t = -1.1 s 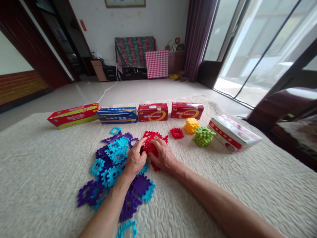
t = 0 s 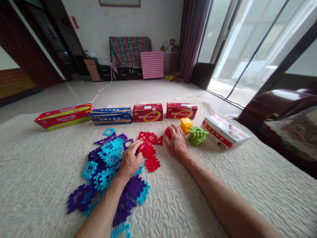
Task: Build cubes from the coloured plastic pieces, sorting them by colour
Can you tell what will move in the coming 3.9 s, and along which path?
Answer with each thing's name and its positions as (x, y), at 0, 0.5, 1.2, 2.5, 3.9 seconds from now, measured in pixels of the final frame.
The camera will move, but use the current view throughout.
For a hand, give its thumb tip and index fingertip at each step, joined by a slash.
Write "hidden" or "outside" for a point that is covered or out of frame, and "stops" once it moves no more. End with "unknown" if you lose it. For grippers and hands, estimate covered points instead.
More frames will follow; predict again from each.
red square piece: hidden hidden hidden (165, 150) (173, 131)
right hand: (167, 137)/(167, 128) (167, 135)/(166, 127) (167, 136)/(166, 127) (169, 156)/(163, 147) (163, 145)/(157, 139)

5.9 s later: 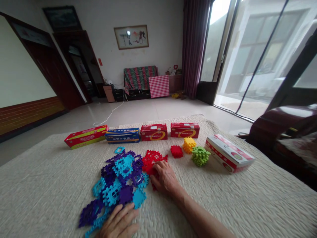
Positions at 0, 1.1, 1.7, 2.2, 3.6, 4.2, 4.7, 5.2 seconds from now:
red square lattice piece: (155, 157) (155, 157) (155, 157) (155, 160) (177, 164) (178, 169) (174, 148) (175, 149)
right hand: (152, 176)/(153, 173) (153, 176)/(154, 173) (154, 175)/(153, 171) (158, 164)/(155, 162) (178, 160)/(175, 163) (183, 173)/(173, 168) (178, 152)/(171, 145) (166, 169)/(159, 164)

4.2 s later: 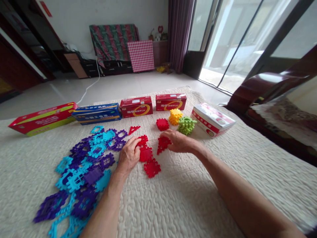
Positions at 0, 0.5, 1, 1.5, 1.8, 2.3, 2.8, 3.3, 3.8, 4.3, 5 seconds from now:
red square lattice piece: (164, 140) (160, 121) (162, 122) (162, 122) (162, 122) (162, 122) (162, 122) hidden hidden hidden hidden
red square window piece: (143, 140) (143, 140) (143, 140) (140, 139) (143, 140) (157, 137) (158, 140) (159, 122) (158, 124) (161, 121) (161, 121)
left hand: (137, 146)/(142, 140) (136, 146)/(142, 139) (135, 146)/(140, 136) (132, 146)/(138, 134) (133, 146)/(138, 135) (133, 145)/(137, 136) (133, 145)/(137, 137) (134, 146)/(139, 138) (134, 146)/(138, 138) (130, 145)/(136, 136) (127, 143)/(133, 135)
right hand: (170, 143)/(160, 140) (165, 125)/(157, 118) (152, 142)/(144, 139) (148, 142)/(144, 138) (148, 144)/(146, 138) (164, 141)/(158, 136) (163, 144)/(156, 139) (162, 127)/(157, 122) (159, 128)/(155, 123) (153, 137)/(146, 132) (142, 146)/(138, 142)

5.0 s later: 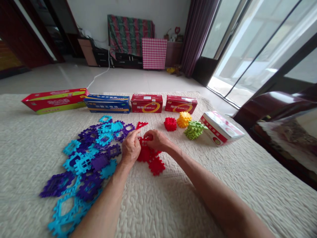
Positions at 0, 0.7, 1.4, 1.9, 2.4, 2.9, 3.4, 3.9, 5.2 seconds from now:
red square window piece: (145, 140) (153, 139) (168, 119) (170, 121) (170, 121) (170, 121) (170, 121) (170, 121) hidden
solid red square piece: (145, 155) (145, 155) (145, 155) (145, 155) (142, 154) (163, 137) (157, 147) (165, 141) (170, 119)
red triangle piece: (155, 154) (155, 154) (155, 154) (155, 154) (155, 154) (155, 154) (148, 159) (148, 157) (147, 156)
left hand: (135, 137)/(141, 131) (137, 138)/(141, 131) (137, 138)/(142, 132) (136, 138)/(141, 131) (132, 136)/(138, 130) (139, 137)/(144, 132) (147, 142)/(154, 137) (147, 142)/(154, 138) (140, 138)/(145, 134)
right hand: (149, 143)/(145, 138) (160, 142)/(154, 141) (174, 123)/(169, 115) (163, 138)/(157, 134) (143, 160)/(140, 153) (165, 132)/(163, 136) (160, 148)/(157, 139) (165, 144)/(162, 139) (157, 175)/(147, 155)

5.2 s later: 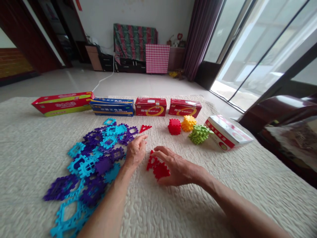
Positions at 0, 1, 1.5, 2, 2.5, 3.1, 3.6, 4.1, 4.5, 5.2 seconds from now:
solid red square piece: (161, 171) (172, 150) (174, 122) stops
red triangle piece: (151, 161) (153, 158) (154, 158) (150, 158) (146, 159) (165, 136) (167, 139) (162, 142) (162, 143) (159, 147)
red triangle piece: (145, 128) (145, 128) (145, 128) (145, 128) (145, 128) (152, 129) (161, 148) (158, 147) (157, 147) (155, 149)
left hand: (144, 141)/(149, 137) (152, 150)/(159, 150) (151, 150)/(159, 149) (147, 147)/(155, 145) (142, 142)/(149, 139) (149, 131)/(151, 132) (156, 146)/(160, 143) (152, 142)/(155, 137) (152, 143)/(154, 141) (150, 148)/(155, 144)
right hand: (161, 181)/(152, 159) (173, 155)/(168, 144) (177, 127)/(171, 120) (172, 134)/(165, 129) (152, 159)/(146, 156) (167, 140)/(163, 135) (169, 139)/(166, 135) (167, 142)/(163, 136) (163, 145)/(161, 136) (158, 153)/(154, 144)

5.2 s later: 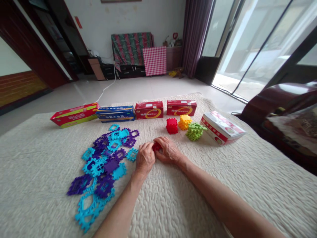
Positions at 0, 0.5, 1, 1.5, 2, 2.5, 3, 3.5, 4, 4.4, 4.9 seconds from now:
red triangle piece: (157, 146) (156, 146) (157, 146) (158, 147) (158, 146) (160, 146) (161, 145) (163, 148) (166, 145) (161, 147) (160, 145)
right hand: (157, 151)/(154, 144) (156, 150)/(153, 143) (158, 151)/(154, 143) (158, 151)/(154, 142) (160, 152)/(154, 142) (166, 152)/(160, 141) (164, 151)/(161, 138) (162, 152)/(163, 137) (166, 153)/(163, 138) (165, 154)/(158, 139) (164, 150)/(159, 141)

